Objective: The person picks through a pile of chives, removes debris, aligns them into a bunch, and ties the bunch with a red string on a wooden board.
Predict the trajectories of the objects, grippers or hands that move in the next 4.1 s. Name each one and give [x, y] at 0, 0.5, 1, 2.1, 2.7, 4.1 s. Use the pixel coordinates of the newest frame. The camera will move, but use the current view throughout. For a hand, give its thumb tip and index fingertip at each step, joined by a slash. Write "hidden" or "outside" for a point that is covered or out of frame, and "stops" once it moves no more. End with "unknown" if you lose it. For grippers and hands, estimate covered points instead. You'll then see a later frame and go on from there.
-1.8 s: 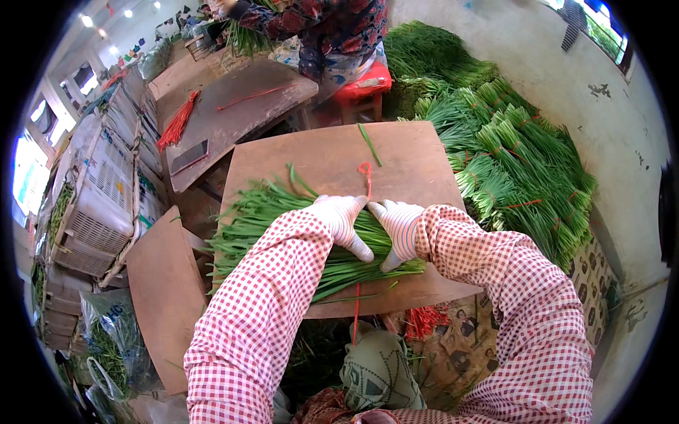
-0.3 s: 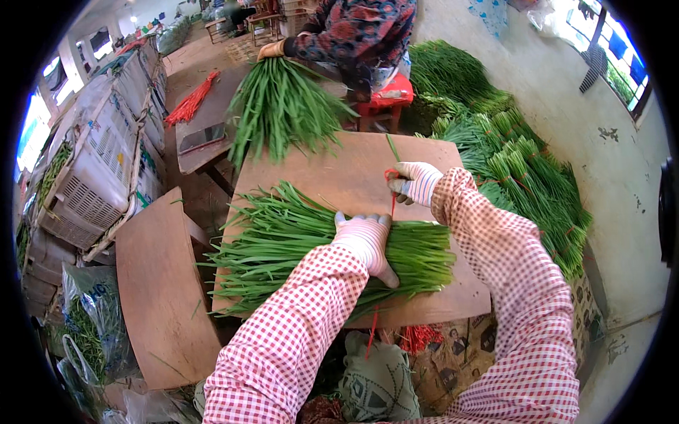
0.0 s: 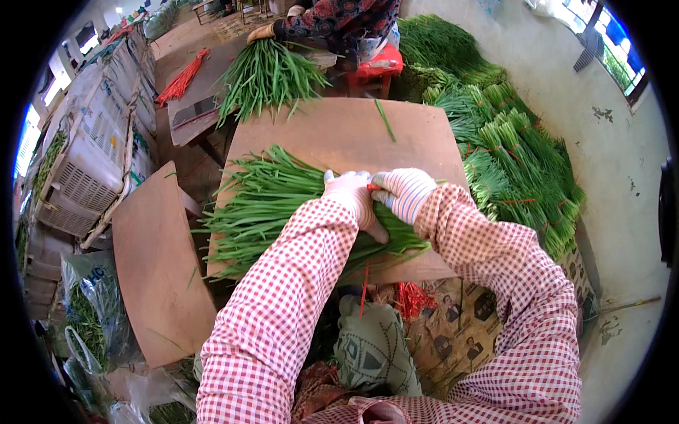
red string: [369, 188] [383, 196] [378, 211] [393, 229] [393, 200] [409, 167]
left hand: [378, 236]/[377, 189] [381, 240]/[381, 174] [370, 246]/[375, 178] [374, 248]/[376, 184] [375, 248]/[378, 184] [385, 245]/[395, 182]
right hand: [377, 195]/[376, 186] [394, 239]/[399, 175] [403, 252]/[401, 199] [390, 258]/[392, 231] [386, 217]/[401, 184] [418, 170]/[414, 179]

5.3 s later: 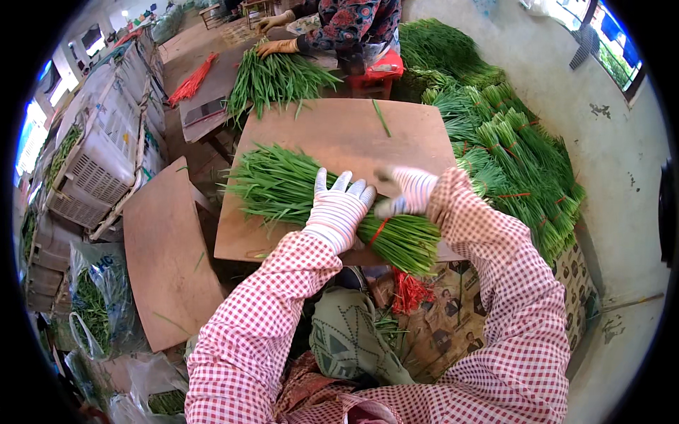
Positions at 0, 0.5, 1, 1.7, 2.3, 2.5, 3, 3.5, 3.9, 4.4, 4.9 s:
bunch of green chives: [334, 207] [352, 207] [395, 122] [311, 221] [309, 216] [306, 211] [312, 200] [309, 188] stops
red string: [377, 233] [360, 244] [353, 230] [354, 223] [354, 218] [352, 204] [351, 183] [343, 164] stops
left hand: [355, 236]/[370, 185] [384, 276]/[356, 249] [348, 207]/[371, 199] [282, 227]/[300, 216] [292, 256]/[266, 214] [344, 248]/[339, 189] [336, 228]/[339, 167] [334, 212]/[338, 161] [337, 217]/[339, 164] [340, 216]/[340, 163] [341, 215]/[344, 160]
right hand: [378, 212]/[379, 174] [368, 235]/[371, 232] [387, 250]/[377, 180] [349, 231]/[345, 184] [380, 234]/[382, 211] [372, 221]/[373, 204] [423, 180]/[423, 175] [448, 312]/[448, 285] [397, 180]/[397, 167] [495, 208]/[496, 205] [405, 218]/[403, 201]

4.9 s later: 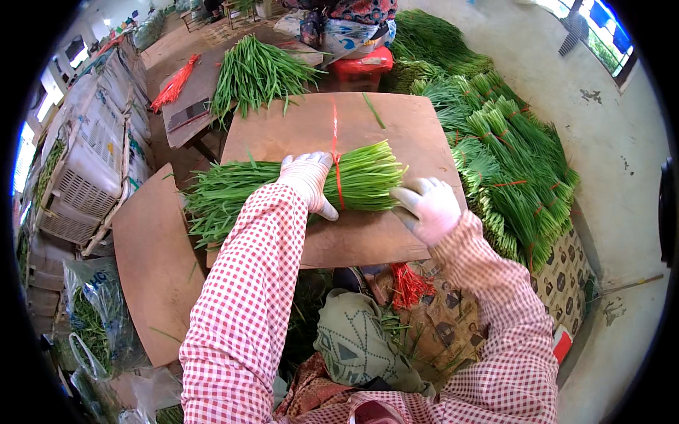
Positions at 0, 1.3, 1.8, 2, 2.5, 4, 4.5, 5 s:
bunch of green chives: [297, 189] [296, 221] [293, 219] [285, 219] [293, 219] [202, 391] [190, 377] [180, 357]
red string: [336, 161] [354, 211] [354, 214] [355, 215] [362, 224] [140, 375] [129, 360] [120, 342]
left hand: [334, 216]/[334, 157] [339, 260]/[339, 203] [355, 227]/[356, 172] [354, 224]/[356, 170] [357, 231]/[359, 173] [132, 378]/[139, 330] [122, 365]/[134, 318] [116, 332]/[136, 299]
right hand: [402, 214]/[398, 197] [373, 198]/[361, 173] [385, 211]/[365, 230] [372, 187]/[375, 213] [366, 274]/[358, 274] [274, 404]/[260, 381] [265, 378]/[263, 370] [268, 387]/[263, 378]

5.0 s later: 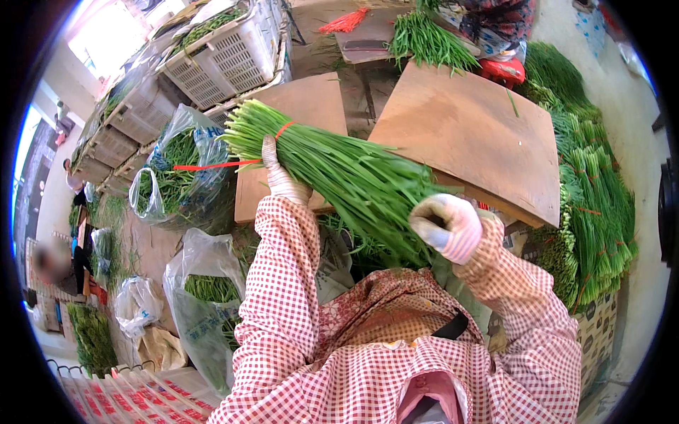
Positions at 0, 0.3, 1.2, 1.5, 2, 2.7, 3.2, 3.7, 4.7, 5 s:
bunch of green chives: [334, 175] [345, 181] [346, 175] [336, 171] [370, 172] [344, 180] [332, 125] [571, 156] [500, 346] [522, 328]
red string: [278, 136] [303, 138] [293, 152] [276, 147] [306, 86] [280, 124] [234, 63] [587, 138] [507, 323] [524, 302]
left hand: [267, 136]/[297, 130] [282, 139]/[312, 134] [290, 139]/[307, 137] [267, 146]/[282, 142] [290, 131]/[315, 113] [290, 133]/[308, 129] [272, 89]/[238, 75] [572, 199]/[569, 148] [533, 266]/[542, 243] [520, 225]/[540, 197]
right hand: [419, 219]/[415, 212] [397, 192]/[403, 171] [387, 235]/[393, 221] [423, 289]/[424, 244] [436, 216]/[420, 149] [447, 221]/[439, 166] [430, 251]/[427, 230] [568, 281]/[615, 253] [496, 357]/[511, 340] [522, 345]/[535, 319]

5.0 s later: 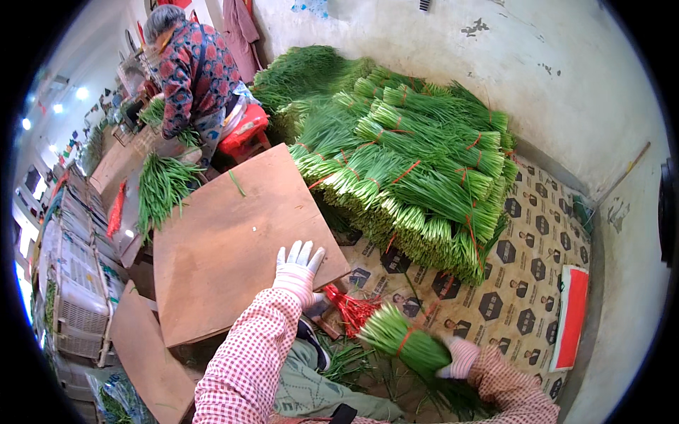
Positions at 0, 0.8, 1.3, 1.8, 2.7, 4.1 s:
left hand: [326, 296]/[323, 250] [331, 294]/[332, 251] [322, 288]/[328, 247] [320, 289]/[330, 247] [327, 286]/[329, 244] [244, 403]/[225, 393]
right hand: [439, 373]/[438, 333] [382, 352]/[382, 343] [399, 342]/[399, 339] [390, 318]/[396, 313] [383, 340]/[388, 337] [240, 230]/[239, 212]

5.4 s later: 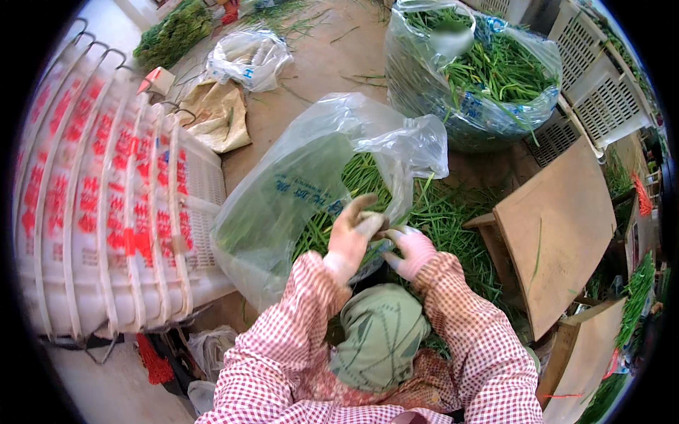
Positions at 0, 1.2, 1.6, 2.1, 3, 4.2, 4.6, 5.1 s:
clear plastic bag with blue print: [324, 196] [330, 169] [307, 194] [332, 173] [319, 189] [341, 184] stops
handful of loose chives: [345, 201] [345, 201] [345, 201] [313, 185] [306, 181] [337, 209] stops
left hand: [376, 216]/[373, 203] [356, 181]/[357, 164] [262, 128]/[253, 126] [297, 181]/[277, 146] [297, 194]/[283, 161] [315, 242]/[300, 198] [322, 219]/[313, 167] [339, 226]/[330, 171]
right hand: [389, 253]/[386, 234] [368, 136]/[360, 133] [369, 255]/[360, 254] [382, 126]/[370, 127] [381, 255]/[373, 253] [393, 192]/[398, 184] [380, 191]/[377, 187] [358, 211]/[381, 193]

